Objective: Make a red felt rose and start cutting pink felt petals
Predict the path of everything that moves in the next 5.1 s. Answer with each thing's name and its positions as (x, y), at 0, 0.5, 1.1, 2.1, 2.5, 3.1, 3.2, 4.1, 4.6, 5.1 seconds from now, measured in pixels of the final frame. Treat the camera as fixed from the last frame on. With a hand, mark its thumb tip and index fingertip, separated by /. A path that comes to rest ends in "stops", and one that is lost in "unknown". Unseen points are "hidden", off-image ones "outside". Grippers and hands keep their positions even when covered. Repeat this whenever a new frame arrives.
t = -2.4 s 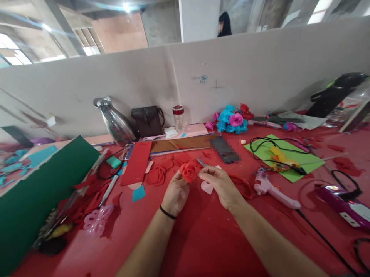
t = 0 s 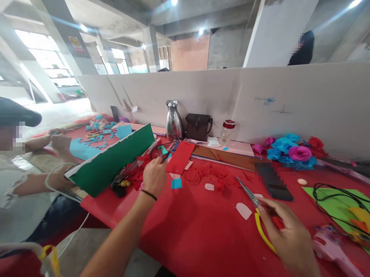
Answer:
red felt rose: (220, 187) (220, 187) (220, 187) (235, 181) (238, 183) (236, 182) (236, 183) (234, 181) (233, 181) (236, 184)
black-framed eyeglasses: (160, 153) (152, 155) (145, 156) stops
left hand: (163, 169)/(170, 168) (156, 160)/(160, 159) (213, 185)/(216, 187) (228, 185)/(231, 183) (228, 186)/(235, 185) (230, 184)/(234, 183) (232, 185)/(235, 183) (235, 184)/(234, 182) (233, 184)/(233, 180) (237, 187)/(237, 183)
right hand: (260, 209)/(257, 201) (260, 212)/(254, 207) (257, 205)/(251, 201) (246, 189)/(247, 190) (249, 188)/(251, 193) (250, 187)/(250, 190) (250, 188)/(250, 190) (245, 188)/(247, 196) (249, 188)/(248, 196) (251, 188)/(251, 195)

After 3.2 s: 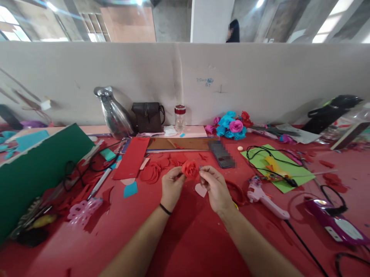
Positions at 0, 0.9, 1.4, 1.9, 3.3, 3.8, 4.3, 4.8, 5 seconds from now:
red felt rose: (190, 170) (188, 169) (188, 169) (190, 172) (194, 173) (196, 176) (192, 174) (188, 187) (185, 184)
left hand: (187, 174)/(189, 171) (189, 173)/(188, 170) (188, 173)/(188, 169) (191, 175)/(191, 171) (196, 179)/(194, 179) (196, 180)/(193, 182) (196, 180)/(193, 179) (193, 193)/(188, 190) (192, 191)/(186, 189)
right hand: (200, 172)/(201, 174) (196, 174)/(199, 180) (199, 173)/(200, 180) (200, 172)/(202, 179) (198, 172)/(199, 170) (209, 166)/(206, 167) (194, 182)/(192, 178) (190, 190)/(188, 191) (189, 191)/(187, 190)

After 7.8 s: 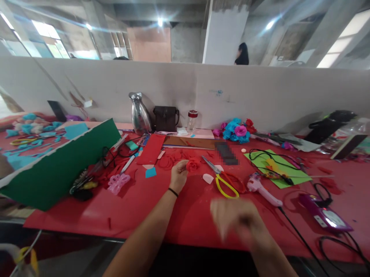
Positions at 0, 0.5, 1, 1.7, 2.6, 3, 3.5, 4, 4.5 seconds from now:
red felt rose: (193, 165) (194, 170) (197, 175) (196, 173) (196, 173) (197, 172) (196, 169) stops
left hand: (189, 170)/(192, 166) (191, 171)/(193, 172) (190, 173)/(198, 175) (191, 171)/(196, 173) (189, 171)/(196, 173) (192, 171)/(195, 173) (194, 172)/(196, 172) (195, 170)/(195, 169) (189, 170)/(194, 167)

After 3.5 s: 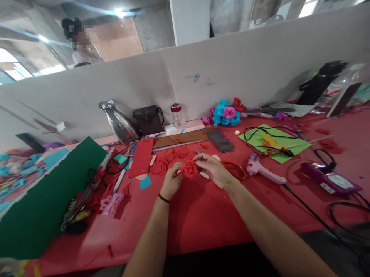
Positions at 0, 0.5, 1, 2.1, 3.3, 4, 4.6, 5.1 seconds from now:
red felt rose: (189, 169) (188, 167) (189, 166) (194, 166) (191, 160) stops
left hand: (188, 172)/(190, 172) (189, 171)/(189, 169) (183, 171)/(187, 167) (183, 170)/(190, 169) (186, 166)/(188, 167) (187, 167)/(189, 168) (185, 165)/(187, 165) (184, 166)/(186, 166)

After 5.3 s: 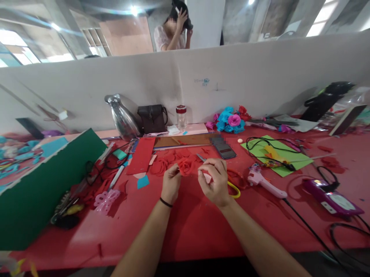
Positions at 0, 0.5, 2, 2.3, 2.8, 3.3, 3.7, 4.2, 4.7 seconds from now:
red felt rose: (185, 165) (188, 167) (193, 169) (193, 169) (192, 170) (185, 165) (188, 166) (190, 169) (192, 171)

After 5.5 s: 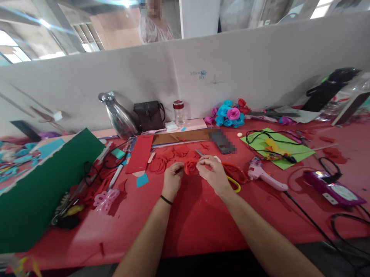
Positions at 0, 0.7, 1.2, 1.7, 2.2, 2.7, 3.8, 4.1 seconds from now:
red felt rose: (191, 166) (190, 166) (191, 167) (185, 162) (184, 159) (191, 162) (187, 163) (188, 163)
left hand: (184, 172)/(189, 168) (186, 172)/(190, 167) (188, 174)/(191, 170) (188, 167)/(186, 167) (186, 165)/(184, 164) (188, 169)/(190, 165) stops

